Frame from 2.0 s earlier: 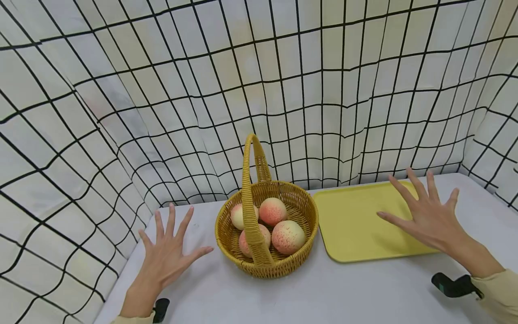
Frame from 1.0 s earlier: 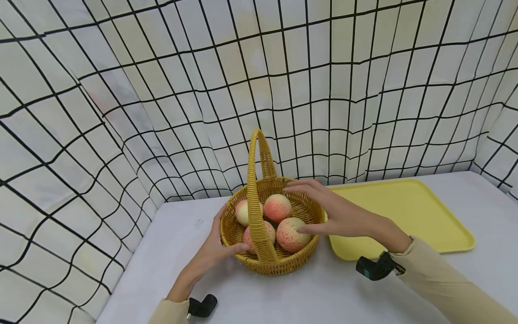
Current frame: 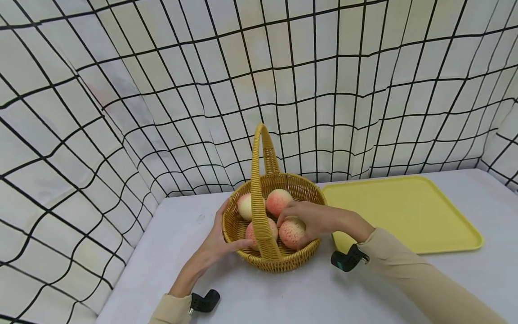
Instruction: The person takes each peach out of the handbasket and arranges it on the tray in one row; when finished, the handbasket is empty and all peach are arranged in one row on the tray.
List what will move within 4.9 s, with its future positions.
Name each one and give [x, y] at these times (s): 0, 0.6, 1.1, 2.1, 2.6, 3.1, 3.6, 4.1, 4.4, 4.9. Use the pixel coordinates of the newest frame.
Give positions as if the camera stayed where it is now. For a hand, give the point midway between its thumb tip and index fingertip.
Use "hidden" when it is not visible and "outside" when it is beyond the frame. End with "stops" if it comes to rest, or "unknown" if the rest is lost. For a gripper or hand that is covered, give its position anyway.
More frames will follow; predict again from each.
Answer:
pink and yellow peach: [294, 232] [310, 204] [354, 181] [343, 202] stops
right hand: [276, 238] [290, 206] [335, 179] [325, 199] [329, 199] [326, 199] [327, 197] [298, 183] [272, 192] [262, 207]

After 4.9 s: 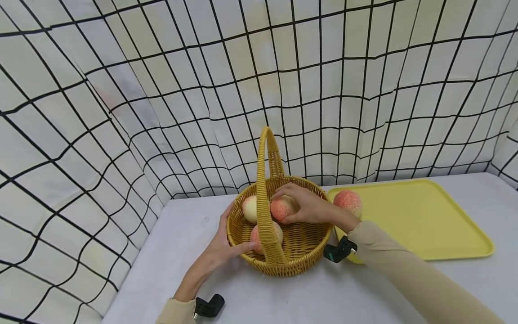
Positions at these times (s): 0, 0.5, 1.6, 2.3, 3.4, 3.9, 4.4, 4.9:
pink and yellow peach: [283, 209] [283, 211] [300, 227] [298, 224] [386, 202] [383, 206] [379, 209] [376, 207]
right hand: [267, 210] [268, 215] [281, 229] [281, 226] [370, 202] [366, 202] [363, 206] [360, 202]

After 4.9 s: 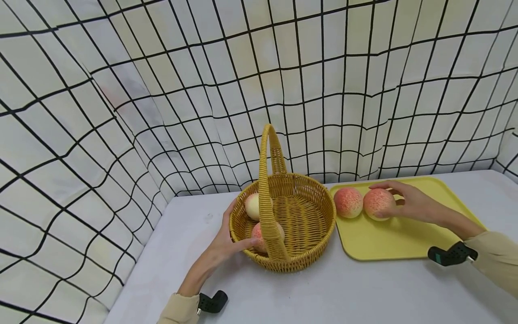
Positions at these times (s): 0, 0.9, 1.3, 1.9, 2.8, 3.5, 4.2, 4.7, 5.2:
pink and yellow peach: [267, 236] [267, 236] [267, 236] [267, 236] [308, 204] [411, 187] [418, 205] stops
right hand: [362, 200] [327, 187] [269, 214] [249, 238] [290, 207] [392, 186] [397, 202] [395, 202] [391, 198]

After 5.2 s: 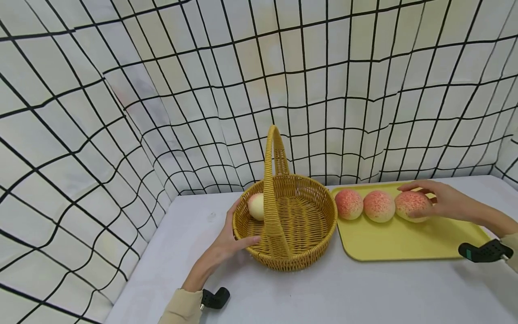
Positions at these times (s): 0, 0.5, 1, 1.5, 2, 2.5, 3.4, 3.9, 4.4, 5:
pale cream and pink peach: [261, 207] [261, 207] [261, 207] [260, 206] [266, 205] [279, 208] [297, 197] [408, 177] [463, 193] [451, 205]
right hand: [391, 200] [328, 184] [257, 199] [245, 203] [251, 204] [263, 212] [281, 199] [388, 176] [442, 188] [430, 202]

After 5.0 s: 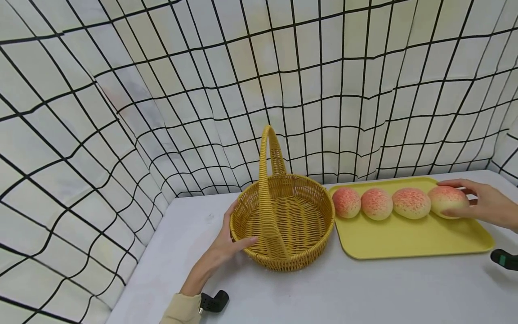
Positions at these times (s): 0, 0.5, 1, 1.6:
right hand: [427, 199] [429, 195] [428, 194] [433, 181]

